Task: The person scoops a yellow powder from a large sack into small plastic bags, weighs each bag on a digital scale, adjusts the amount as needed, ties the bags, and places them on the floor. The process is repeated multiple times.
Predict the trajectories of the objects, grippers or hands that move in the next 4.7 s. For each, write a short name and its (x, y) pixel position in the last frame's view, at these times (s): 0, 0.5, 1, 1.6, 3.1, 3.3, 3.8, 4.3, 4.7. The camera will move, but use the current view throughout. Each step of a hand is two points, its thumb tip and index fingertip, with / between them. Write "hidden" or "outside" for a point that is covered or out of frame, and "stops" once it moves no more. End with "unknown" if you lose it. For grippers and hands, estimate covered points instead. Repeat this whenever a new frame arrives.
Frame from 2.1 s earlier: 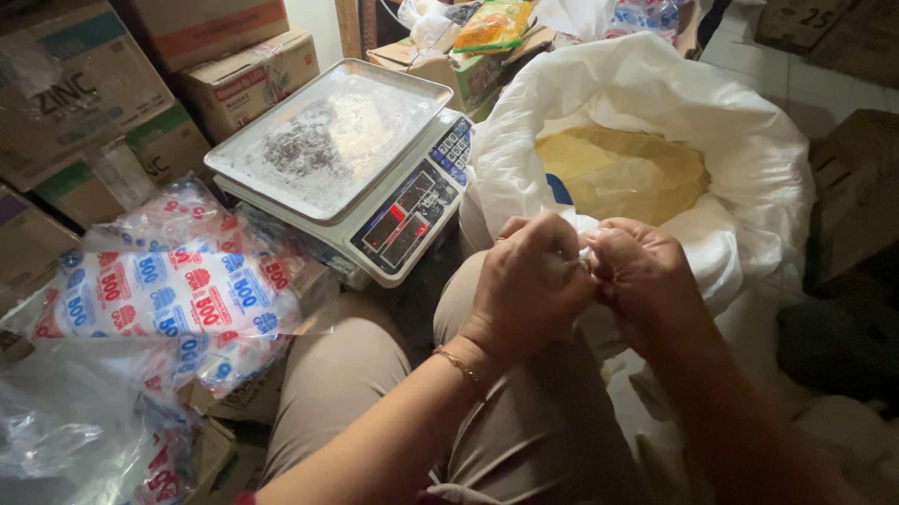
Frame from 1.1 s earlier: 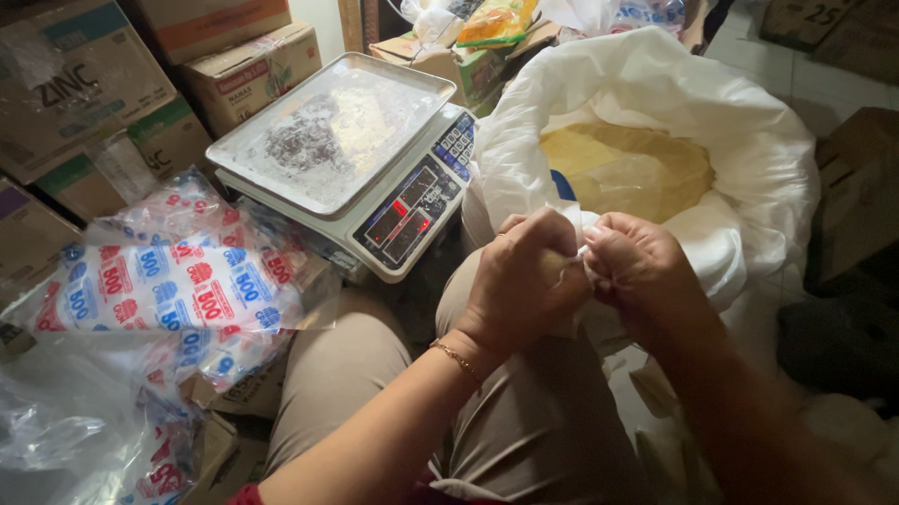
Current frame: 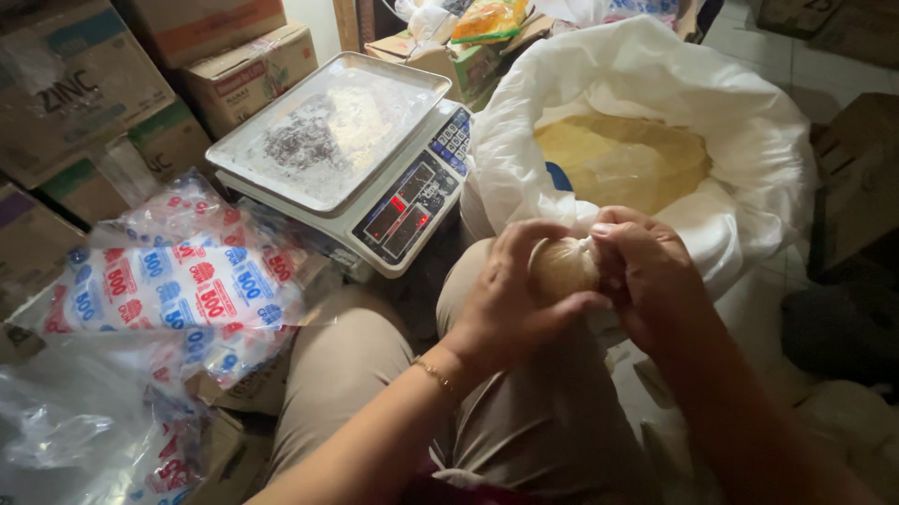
small knotted bag of yellow powder: (565, 271) (619, 282) (767, 365) (794, 431) hidden hidden hidden hidden hidden
empty clear plastic bag: hidden hidden hidden hidden hidden hidden hidden (301, 283) (317, 235)
left hand: (585, 300)/(560, 231) (643, 325)/(613, 268) (751, 378)/(738, 327) (745, 420)/(751, 381) (580, 291)/(592, 286) (471, 286)/(476, 289) (293, 332)/(301, 301) (302, 307)/(300, 303) (299, 216)/(300, 215)
right hand: (606, 227)/(608, 243) (662, 276)/(628, 260) (807, 361)/(762, 347) (787, 420)/(768, 412) (739, 268)/(754, 233) (624, 267)/(632, 233) (381, 298)/(369, 280) (372, 295)/(361, 280) (352, 225)/(347, 189)

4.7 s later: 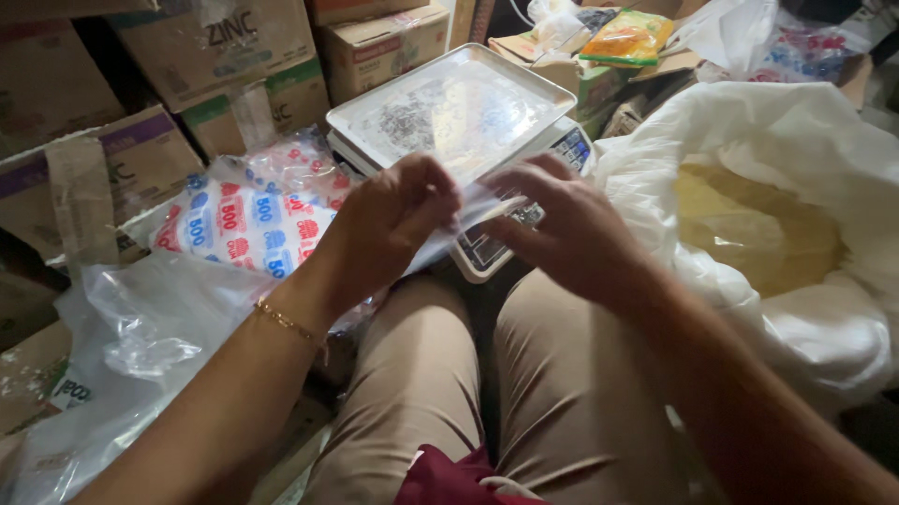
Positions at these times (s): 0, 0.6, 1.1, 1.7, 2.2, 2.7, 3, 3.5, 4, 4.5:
empty clear plastic bag: (457, 224) (539, 219) (575, 254) (570, 271) (551, 290) (552, 301) (544, 294) (544, 277) (538, 273) (561, 226)
clear plastic scoop: (733, 234) (733, 234) (733, 234) (733, 234) (733, 234) (730, 210) (791, 220) (741, 227) (699, 207) (691, 188)
left hand: (449, 203)/(448, 202) (555, 146)/(545, 136) (585, 193)/(564, 211) (561, 231)/(585, 228) (541, 234)/(556, 244) (541, 244)/(563, 251) (536, 245)/(556, 245) (531, 240)/(558, 232) (518, 233)/(539, 221) (524, 201)/(550, 179)
right hand: (492, 224)/(493, 186) (594, 208)/(585, 214) (572, 226)/(591, 230) (619, 240)/(593, 225) (733, 255)/(748, 206) (719, 234)/(773, 180) (806, 242)/(862, 192) (730, 253)/(744, 245) (692, 236)/(698, 230) (662, 203)/(644, 203)

